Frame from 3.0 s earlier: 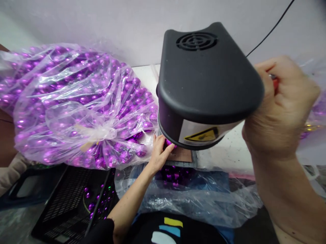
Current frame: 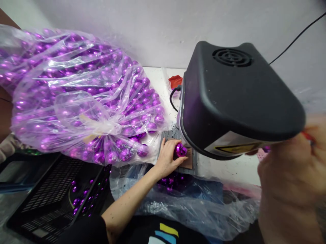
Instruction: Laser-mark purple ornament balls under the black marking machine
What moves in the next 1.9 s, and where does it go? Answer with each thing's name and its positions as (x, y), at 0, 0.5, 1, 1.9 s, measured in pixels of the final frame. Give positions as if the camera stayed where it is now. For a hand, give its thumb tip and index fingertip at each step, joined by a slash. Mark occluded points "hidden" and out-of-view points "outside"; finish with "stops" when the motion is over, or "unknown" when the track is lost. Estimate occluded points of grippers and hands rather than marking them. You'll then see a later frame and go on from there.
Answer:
red machine lever handle: (308, 138) hidden hidden (300, 108)
left hand: (186, 156)/(184, 144) (172, 192)/(180, 170) (157, 135)/(159, 124) (172, 149)/(172, 140)

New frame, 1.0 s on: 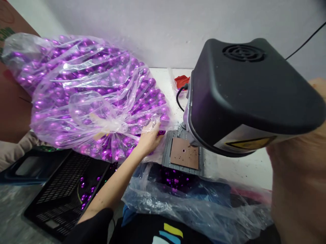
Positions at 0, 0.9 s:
left hand: (162, 134)/(165, 123) (178, 148)/(178, 139)
right hand: (290, 84)/(270, 105) (298, 85)/(269, 99)

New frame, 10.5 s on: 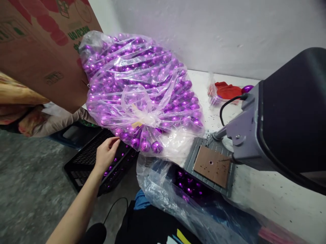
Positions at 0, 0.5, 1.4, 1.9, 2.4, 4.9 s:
large clear bag of purple balls: (140, 94) (144, 96) (146, 106) (148, 103) (150, 99) (154, 91)
left hand: (118, 141)/(117, 137) (113, 108)/(104, 105) (101, 81)/(96, 74) unknown

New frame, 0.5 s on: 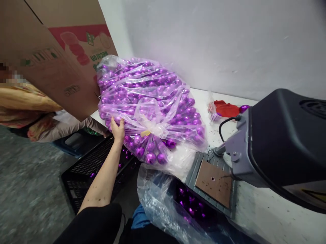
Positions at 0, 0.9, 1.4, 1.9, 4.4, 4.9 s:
large clear bag of purple balls: (150, 110) (151, 119) (153, 116) (155, 113) (160, 106) (157, 102)
left hand: (121, 119)/(113, 116) (112, 95)/(109, 88) unknown

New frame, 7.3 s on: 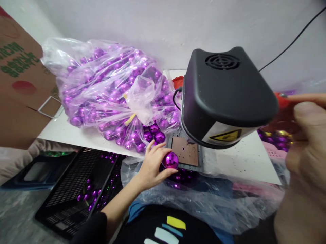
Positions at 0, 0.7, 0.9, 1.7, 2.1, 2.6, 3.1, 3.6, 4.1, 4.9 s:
purple ornament ball: (171, 161) (158, 154) (160, 171) (175, 195) (166, 194) (172, 168) hidden hidden hidden hidden
purple ornament ball: hidden hidden hidden hidden hidden hidden (150, 120) (176, 148) (174, 145) (186, 148)
left hand: (175, 169)/(171, 152) (161, 160)/(162, 144) (158, 172)/(162, 150) (144, 143)/(148, 129) (93, 165)/(82, 154) (175, 170)/(177, 158) (156, 121)/(149, 113) (172, 142)/(177, 146) (177, 147)/(176, 137) (191, 154)/(187, 141)

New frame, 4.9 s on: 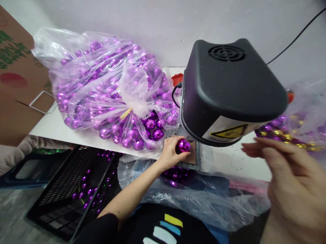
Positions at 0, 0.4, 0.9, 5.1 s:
red machine lever handle: (290, 96) (272, 91) (288, 118) hidden
right hand: (263, 148)/(257, 138) (292, 81)/(258, 95) (256, 105)/(254, 111) unknown

